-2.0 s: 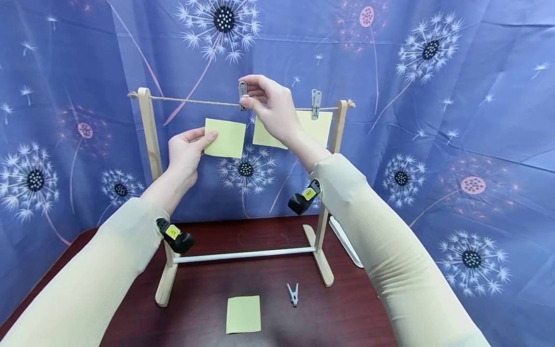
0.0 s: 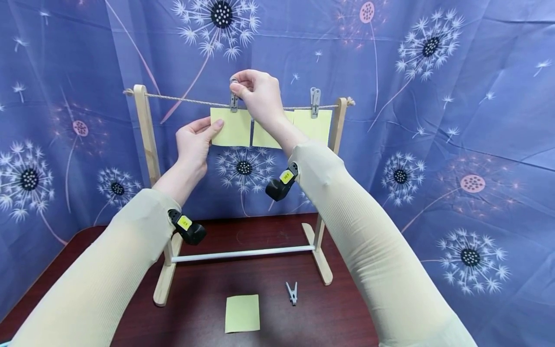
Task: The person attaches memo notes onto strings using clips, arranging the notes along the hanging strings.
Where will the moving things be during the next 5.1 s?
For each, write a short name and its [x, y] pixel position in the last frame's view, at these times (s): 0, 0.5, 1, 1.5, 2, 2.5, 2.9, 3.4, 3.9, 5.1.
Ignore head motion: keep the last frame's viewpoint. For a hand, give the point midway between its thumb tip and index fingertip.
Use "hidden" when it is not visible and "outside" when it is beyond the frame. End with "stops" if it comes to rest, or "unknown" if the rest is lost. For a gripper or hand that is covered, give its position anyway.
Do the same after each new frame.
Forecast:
left hand: [223, 119] [227, 117] [226, 117] [228, 120] [228, 129] [229, 151] [243, 193] [249, 240] [249, 277] [245, 300]
right hand: [234, 82] [233, 84] [231, 87] [231, 85] [236, 84] [256, 136] [266, 191] [277, 230] [284, 259] [296, 285]

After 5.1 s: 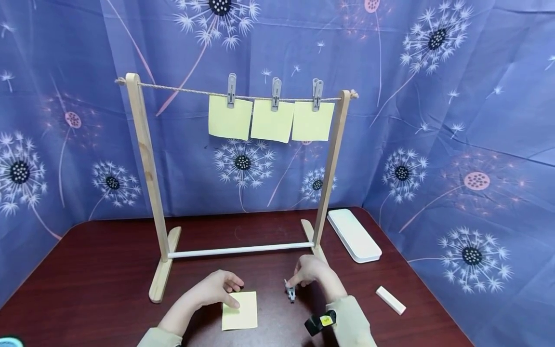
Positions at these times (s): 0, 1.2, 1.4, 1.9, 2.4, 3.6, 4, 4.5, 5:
yellow memo note: [239, 310] [239, 310] [239, 311] [239, 310] [238, 311] [236, 309] [237, 305] [238, 296] [236, 292]
gray plastic clip: [290, 291] [279, 277] [278, 277] [278, 277] hidden [274, 273] [271, 267] stops
left hand: [243, 298] [241, 299] [240, 299] [241, 302] [240, 303] [240, 300] [242, 295] [240, 292] [238, 288]
right hand: [295, 283] [279, 279] stops

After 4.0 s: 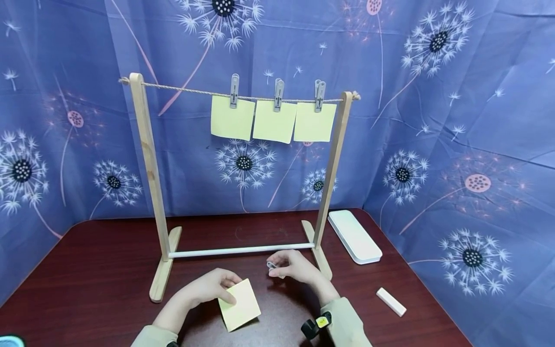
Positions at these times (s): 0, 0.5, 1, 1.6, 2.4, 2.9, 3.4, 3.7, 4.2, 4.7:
yellow memo note: [238, 305] [239, 297] [237, 292] [235, 277] [209, 235] [192, 195] [182, 158] [180, 138] [181, 118] [182, 117]
gray plastic clip: [272, 267] [274, 268] [273, 268] [271, 265] [252, 220] [235, 182] [217, 144] [208, 115] [188, 72] [177, 63]
left hand: [242, 295] [241, 293] [239, 288] [236, 274] [206, 232] [191, 193] [177, 156] [174, 135] [175, 115] [175, 113]
right hand: [271, 270] [271, 267] [271, 266] [269, 262] [250, 220] [234, 182] [217, 144] [206, 114] [185, 66] [173, 54]

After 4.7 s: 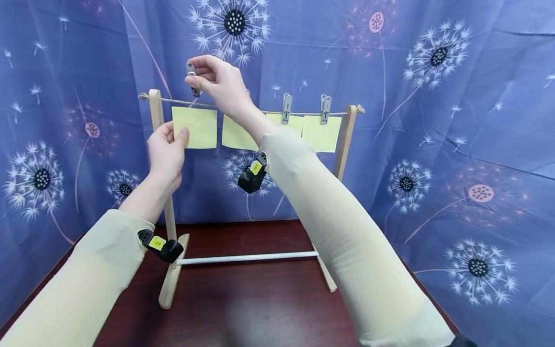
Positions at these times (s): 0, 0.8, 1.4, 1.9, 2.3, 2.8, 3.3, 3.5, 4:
gray plastic clip: [193, 79] [193, 88] [195, 94] [194, 102] [193, 105] [194, 103] stops
left hand: [189, 124] [189, 125] [191, 125] [189, 126] [189, 126] [190, 124] [191, 126] [191, 127] [191, 140]
right hand: [190, 71] [191, 77] [193, 81] [192, 91] [191, 93] [190, 92] [192, 83] [192, 82] [221, 105]

